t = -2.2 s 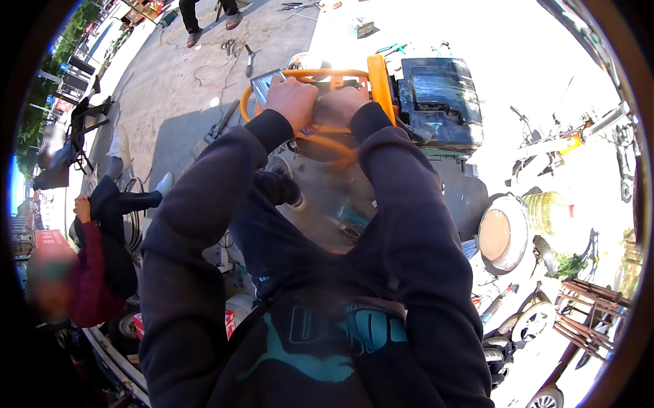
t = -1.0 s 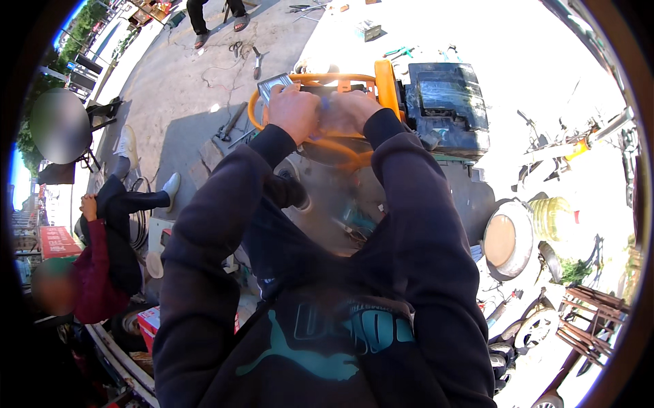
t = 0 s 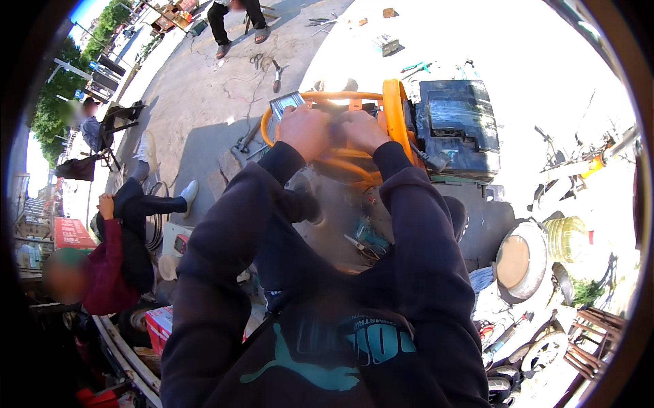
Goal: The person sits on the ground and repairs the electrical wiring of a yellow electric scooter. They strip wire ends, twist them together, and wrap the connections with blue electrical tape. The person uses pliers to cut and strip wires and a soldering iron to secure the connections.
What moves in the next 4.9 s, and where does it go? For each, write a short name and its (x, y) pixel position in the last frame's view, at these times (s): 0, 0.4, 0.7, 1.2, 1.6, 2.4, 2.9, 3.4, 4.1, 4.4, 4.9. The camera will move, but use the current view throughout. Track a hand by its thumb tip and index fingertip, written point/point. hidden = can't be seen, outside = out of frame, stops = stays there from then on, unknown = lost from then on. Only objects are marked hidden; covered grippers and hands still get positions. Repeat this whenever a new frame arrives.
spliced red and blue controller wires: hidden hidden hidden hidden hidden (322, 142) (316, 147) (315, 143) (315, 136) (315, 133) (315, 129)
left hand: (326, 131)/(323, 127) (324, 126)/(322, 125) (321, 128)/(318, 124) (325, 126)/(322, 124) (323, 127)/(322, 120) (322, 126)/(323, 120) (314, 170)/(320, 157) (316, 167)/(322, 156) (320, 129)/(315, 124) (315, 122)/(311, 117) (316, 135)/(313, 122)
right hand: (338, 124)/(334, 125) (336, 131)/(334, 121) (333, 127)/(330, 123) (336, 123)/(337, 118) (331, 133)/(331, 128) (334, 129)/(333, 125) (332, 136)/(338, 134) (333, 131)/(336, 128) (321, 135)/(330, 133) (319, 132)/(327, 131) (323, 139)/(326, 138)

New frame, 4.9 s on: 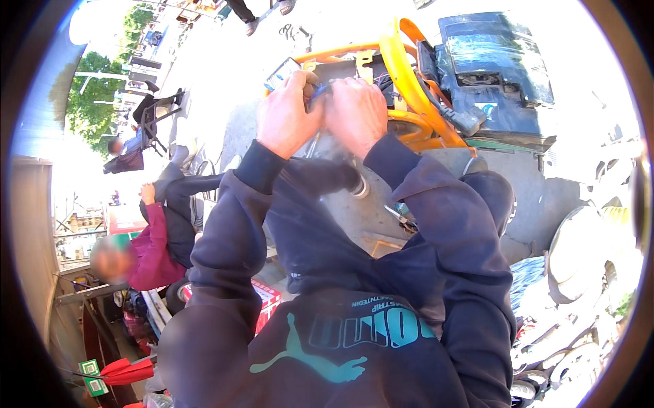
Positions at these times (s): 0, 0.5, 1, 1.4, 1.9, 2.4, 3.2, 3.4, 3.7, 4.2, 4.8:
roll of blue electrical tape: (233, 256) (233, 256) (233, 256) (233, 256) (243, 246) (250, 193) (250, 188) (254, 190) (279, 193) (206, 136) (170, 138)
spliced red and blue controller wires: (320, 92) (327, 105) (340, 98) (323, 103) stops
left hand: (320, 99)/(315, 84) (320, 108)/(317, 100) (335, 105)/(325, 96) (257, 232)/(246, 225) (253, 255)/(247, 251) (265, 218)/(254, 203) (274, 207)/(260, 195) (279, 212)/(265, 197) (295, 208)/(291, 192) (232, 164)/(214, 145) (210, 157)/(198, 135)
right hand: (332, 102)/(336, 100) (348, 109)/(342, 98) (356, 101)/(353, 90) (375, 103)/(368, 75) (301, 203)/(293, 193) (274, 202)/(275, 195) (278, 201)/(273, 180) (285, 201)/(277, 185) (301, 190)/(298, 176) (287, 181)/(287, 171) (257, 145)/(270, 81)

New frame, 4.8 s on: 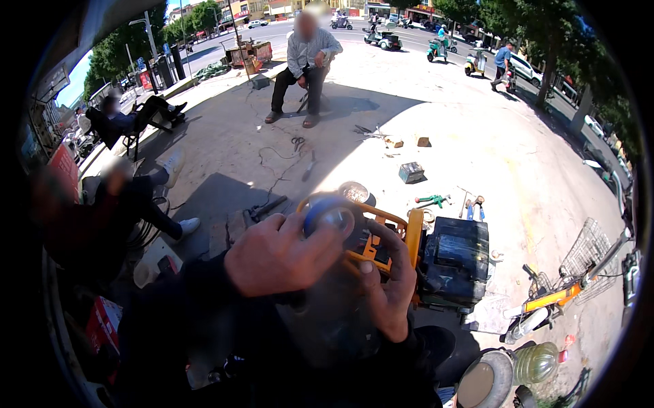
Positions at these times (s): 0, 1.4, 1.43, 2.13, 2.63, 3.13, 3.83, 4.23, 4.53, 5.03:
roll of blue electrical tape: (329, 219) (188, 300) (182, 301) (174, 302) stops
strip of blue tape: hidden hidden hidden (314, 317) (326, 331) (340, 348) (361, 335) (357, 304) (354, 284) (350, 255)
left hand: (318, 243)/(331, 227) (201, 315)/(195, 304) (195, 313)/(190, 303) (213, 307)/(212, 293) (284, 350)/(302, 348) (307, 341)/(326, 334) (327, 323)/(351, 315) (314, 311)/(319, 305) (319, 297)/(318, 291) (351, 231)/(350, 230)
right hand: (367, 259)/(379, 227) (389, 297)/(395, 276) (375, 297)/(379, 274) (316, 308)/(313, 296) (310, 349)/(295, 326) (329, 333)/(306, 322) (357, 320)/(333, 311) (336, 314)/(324, 314) (330, 308)/(322, 304) (353, 257)/(343, 255)

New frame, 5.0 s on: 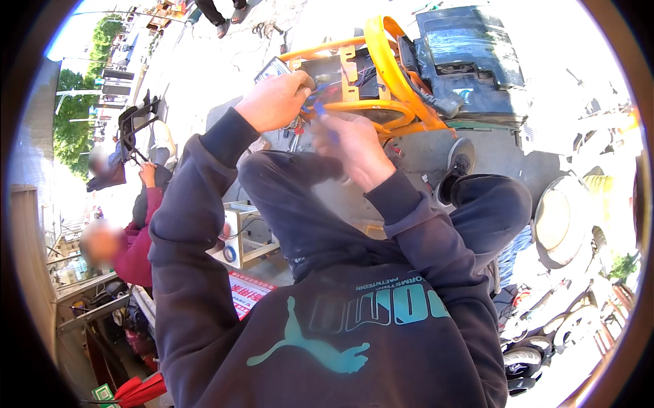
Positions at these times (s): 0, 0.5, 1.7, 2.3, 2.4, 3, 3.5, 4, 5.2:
strip of blue tape: (323, 114) (316, 112) (315, 105) (320, 95) (318, 95) (315, 93) (311, 97) (315, 95) (317, 95)
left hand: (305, 88)/(308, 87) (310, 88)/(301, 94) (310, 97)/(305, 97) (310, 104)/(309, 99) (308, 104)/(305, 101) (307, 90)/(307, 85) (304, 93)/(292, 100) (311, 87)/(301, 98) (304, 98)/(312, 94)
right hand: (325, 114)/(316, 118) (314, 104)/(307, 109) (319, 109)/(310, 116) (334, 79)/(329, 82) (327, 79)/(323, 84) (334, 81)/(323, 86) (324, 100)/(317, 98) (326, 92)/(317, 106) (325, 83)/(331, 85)

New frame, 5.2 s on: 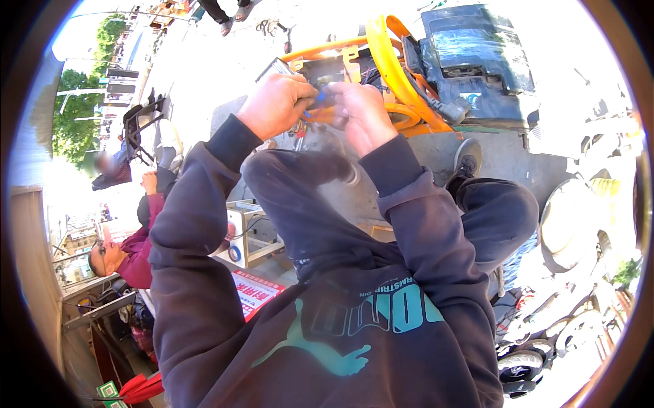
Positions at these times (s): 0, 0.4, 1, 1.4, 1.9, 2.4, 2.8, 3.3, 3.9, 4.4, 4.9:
spliced red and blue controller wires: (317, 102) (318, 103) (314, 100) (311, 98) (309, 99) (306, 100) (315, 96) (314, 91) (311, 96) (304, 101) (323, 88)
left hand: (307, 101)/(314, 96) (311, 105)/(312, 101) (308, 88)/(309, 80) (310, 89)/(307, 87) (311, 85)/(303, 90) (317, 87)/(313, 87) (314, 94)/(312, 93) (316, 91)/(313, 82) (323, 82)/(310, 93) (316, 85)/(309, 96) (323, 87)/(316, 89)
right hand: (328, 85)/(334, 88) (322, 85)/(326, 92) (317, 92)/(319, 100) (328, 90)/(323, 93) (305, 98)/(328, 94) (336, 99)/(340, 97) (324, 82)/(323, 79) (325, 80)/(330, 62) (330, 97)/(332, 77) (325, 95)/(327, 88) (329, 80)/(332, 82)

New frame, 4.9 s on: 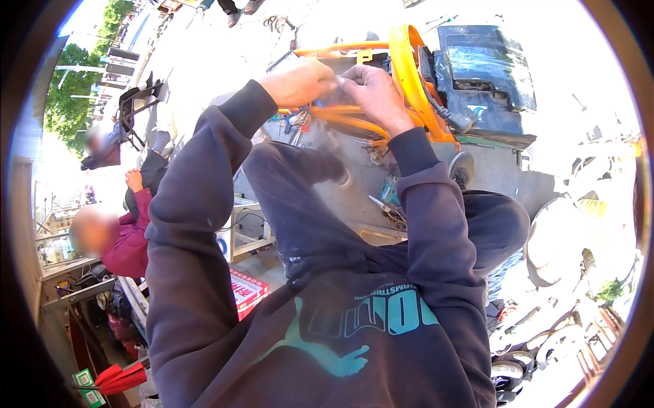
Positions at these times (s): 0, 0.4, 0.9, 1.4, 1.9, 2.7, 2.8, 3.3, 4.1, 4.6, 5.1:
wire lead with white connector: hidden hidden hidden (330, 118) (339, 137) (323, 143) (325, 143) (328, 142) (327, 140) (331, 142) (337, 142)
left hand: (334, 85)/(326, 87) (329, 87)/(324, 84) (293, 80)/(294, 70) (330, 136)/(328, 124) (346, 160)/(352, 152) (315, 149)/(334, 146) (316, 143)/(336, 142) (321, 148)/(342, 137) (323, 155)/(337, 135) (336, 155)/(338, 134) (339, 155)/(340, 136)
right hand: (340, 80)/(341, 82) (340, 82)/(341, 79) (344, 82)/(347, 83) (348, 75)/(358, 80) (358, 164)/(369, 154) (348, 192)/(340, 179) (346, 192)/(337, 181) (343, 189)/(339, 179) (340, 156)/(347, 153) (339, 152)/(345, 147) (340, 149)/(346, 145)

